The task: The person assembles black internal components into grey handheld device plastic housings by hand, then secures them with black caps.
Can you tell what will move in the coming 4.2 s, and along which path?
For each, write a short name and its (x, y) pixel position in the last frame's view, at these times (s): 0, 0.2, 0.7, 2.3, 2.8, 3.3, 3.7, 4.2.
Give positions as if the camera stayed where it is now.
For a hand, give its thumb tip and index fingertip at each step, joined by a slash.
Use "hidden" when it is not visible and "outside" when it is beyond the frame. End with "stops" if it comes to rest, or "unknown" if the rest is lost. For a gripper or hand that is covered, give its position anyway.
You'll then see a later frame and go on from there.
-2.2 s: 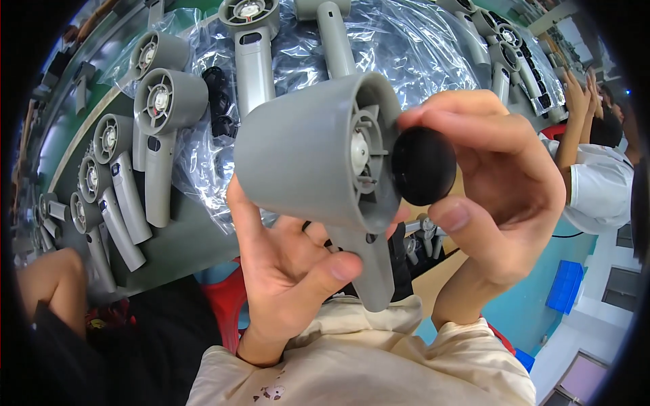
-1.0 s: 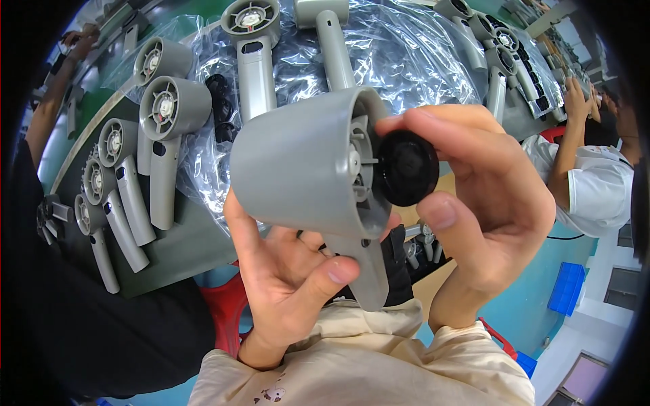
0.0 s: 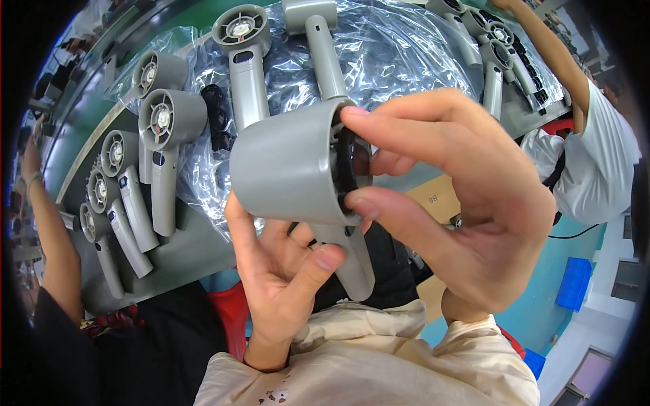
grey handheld fan housing: (305, 175) (309, 177) (320, 180) (323, 195) (345, 184) (312, 193) (321, 207) (323, 232)
round black cap: (352, 162) (351, 164) (355, 169) (325, 242) (348, 217) (313, 235) hidden hidden
left hand: (336, 249)/(242, 160) (334, 250)/(246, 159) (333, 249)/(265, 156) (319, 262)/(253, 167) (359, 234)/(283, 139) (303, 251)/(231, 143) (328, 262)/(317, 175) (334, 278)/(354, 201)
right hand: (358, 200)/(349, 111) (358, 201)/(350, 116) (364, 202)/(355, 132) (325, 245)/(344, 157) (342, 231)/(368, 145) (324, 259)/(357, 134) (316, 251)/(348, 143) (307, 264)/(340, 172)

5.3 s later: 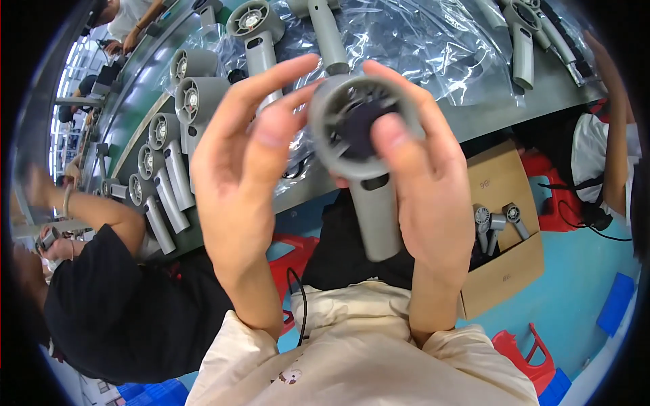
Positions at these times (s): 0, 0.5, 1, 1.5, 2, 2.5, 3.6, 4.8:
grey handheld fan housing: (368, 157) (368, 159) (356, 178) (333, 163) (326, 173) (329, 121) (309, 135) outside
round black cap: (364, 128) (410, 115) (411, 157) (385, 188) (372, 212) (368, 141) (289, 174) hidden
left hand: (292, 108)/(299, 72) (340, 142)/(322, 85) (307, 132)/(287, 84) (383, 216)/(265, 82) (373, 256)/(271, 86) (300, 134)/(332, 85) (284, 181)/(254, 94) (250, 94)/(213, 55)
right hand: (382, 125)/(364, 83) (423, 95)/(370, 103) (434, 155)/(386, 75) (388, 240)/(395, 67) (405, 276)/(396, 89) (360, 171)/(418, 60) (318, 183)/(353, 103) outside

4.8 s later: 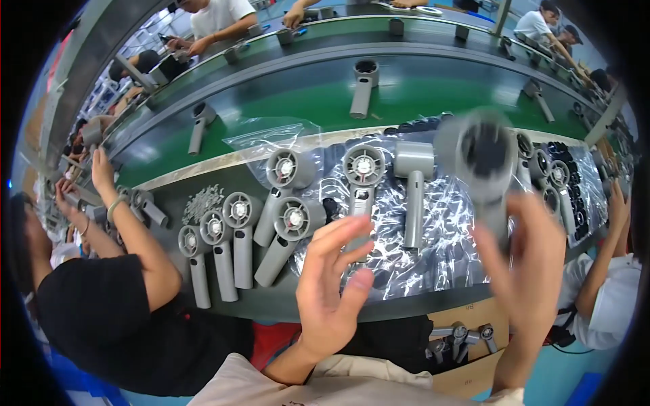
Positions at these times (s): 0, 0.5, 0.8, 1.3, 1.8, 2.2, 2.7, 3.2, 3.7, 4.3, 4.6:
grey handheld fan housing: (484, 171) (414, 54) (423, 68) (227, 135) stops
round black cap: (483, 148) (415, 45) (420, 56) (409, 58) stops
grey handheld fan housing: (537, 97) (537, 97) (537, 97) (537, 97) (518, 75) (401, 288) (317, 331) (302, 321) (300, 323) (300, 329) (304, 343)
round black cap: hidden hidden hidden hidden hidden hidden hidden hidden hidden (345, 201) (350, 188)
left hand: (373, 273)/(354, 222) (339, 304)/(335, 289) (328, 298)/(323, 287) (339, 310)/(337, 303) (384, 291)/(384, 284) (302, 274)/(330, 235) (274, 288)/(313, 273) (279, 264)/(312, 238) (291, 263)/(308, 233) (308, 260)/(310, 228) (311, 271)/(333, 249)
right hand: (477, 227)/(498, 207) (419, 74)/(430, 70) (403, 81)/(417, 78) (530, 101)/(543, 101) (515, 90)/(531, 96) (430, 340)/(460, 308) (344, 193)/(341, 184) (348, 204)/(342, 190) (345, 201)/(340, 184) (355, 198)/(356, 183) (354, 200)/(367, 184)

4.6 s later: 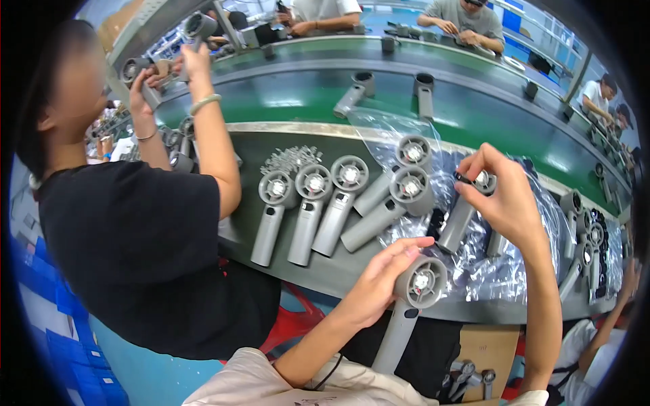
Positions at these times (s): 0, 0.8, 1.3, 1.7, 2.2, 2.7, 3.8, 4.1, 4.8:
grey handheld fan housing: (411, 304) (443, 290) (448, 288) (437, 283) (412, 286) (414, 289) (417, 291) stops
round black cap: (462, 179) (477, 285) (471, 284) (533, 271) hidden hidden hidden hidden hidden
left hand: (409, 244)/(423, 234) (414, 221)/(449, 232) (421, 225)/(447, 234) (405, 221)/(436, 231) (387, 221)/(414, 231) (388, 225)/(414, 236) (392, 228)/(415, 239) (395, 228)/(417, 240) (397, 227)/(420, 238)
right hand: (462, 191)/(477, 179) (472, 312)/(493, 270) (464, 311)/(486, 270) (533, 292)/(533, 244) (570, 220)/(566, 216) (555, 200)/(551, 191) (544, 201)/(542, 198) (542, 202)/(543, 199) (549, 208)/(550, 203)

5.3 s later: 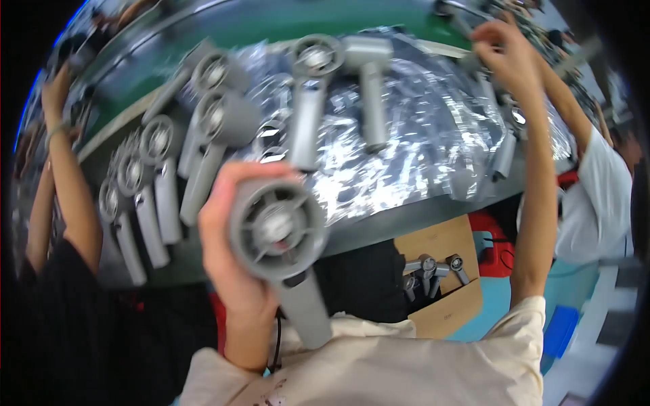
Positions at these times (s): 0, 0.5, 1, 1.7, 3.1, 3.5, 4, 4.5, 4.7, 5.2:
grey handheld fan housing: (287, 256) (299, 241) (300, 246) (310, 262) (354, 303) (338, 259) (335, 259) (334, 255) stops
round black cap: hidden (397, 230) (395, 224) (393, 215) (422, 211) (422, 230) (386, 233) (375, 235) (372, 231) (352, 238)
left hand: (207, 178)/(264, 169) (235, 161)/(291, 155) (250, 166)/(292, 166) (280, 178)/(318, 182) (349, 208)/(394, 199) (288, 175)/(342, 178) (264, 184)/(322, 176) (268, 185)/(318, 173) (268, 190)/(318, 176) (277, 185)/(313, 180)
right hand: (475, 47)/(472, 40) (349, 231)/(327, 223) (339, 229)/(327, 225) (358, 238)/(366, 201) (415, 235)/(427, 184) (412, 268)/(440, 195) (387, 268)/(404, 209) (380, 269)/(392, 211) (377, 264)/(387, 208) (364, 263)/(364, 215)

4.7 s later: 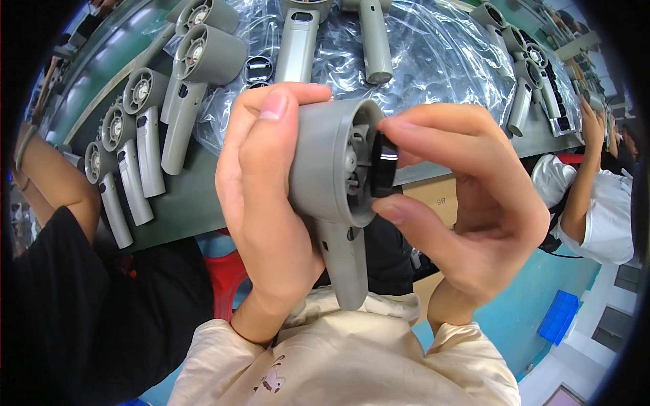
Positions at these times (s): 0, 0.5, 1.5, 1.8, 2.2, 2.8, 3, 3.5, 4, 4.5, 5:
grey handheld fan housing: (333, 191) (329, 192) (330, 195) (333, 196) (333, 196) (328, 184) (315, 181) (345, 190) (337, 279) (335, 235) (344, 216)
round black cap: (383, 162) (357, 169) (355, 170) (358, 168) (364, 167) (327, 118) (312, 117) (376, 149) (391, 242) (452, 189) (429, 193)
left hand: (247, 105)/(314, 95) (261, 102)/(309, 102) (268, 106)/(318, 110) (266, 106)/(325, 111) (272, 101)/(322, 105) (272, 101)/(349, 103) (267, 103)/(338, 98) (282, 83)/(341, 95) (337, 157)/(373, 178) (267, 126)/(339, 138) (245, 112)/(327, 104)
right hand: (389, 209)/(404, 127) (372, 206)/(373, 135) (365, 205)/(367, 140) (368, 201)/(372, 136) (374, 212)/(379, 136) (453, 120)/(419, 85) (444, 117)/(409, 84) (390, 167)/(392, 83) (423, 263)/(388, 247) (431, 251)/(461, 150) (416, 247)/(449, 149)

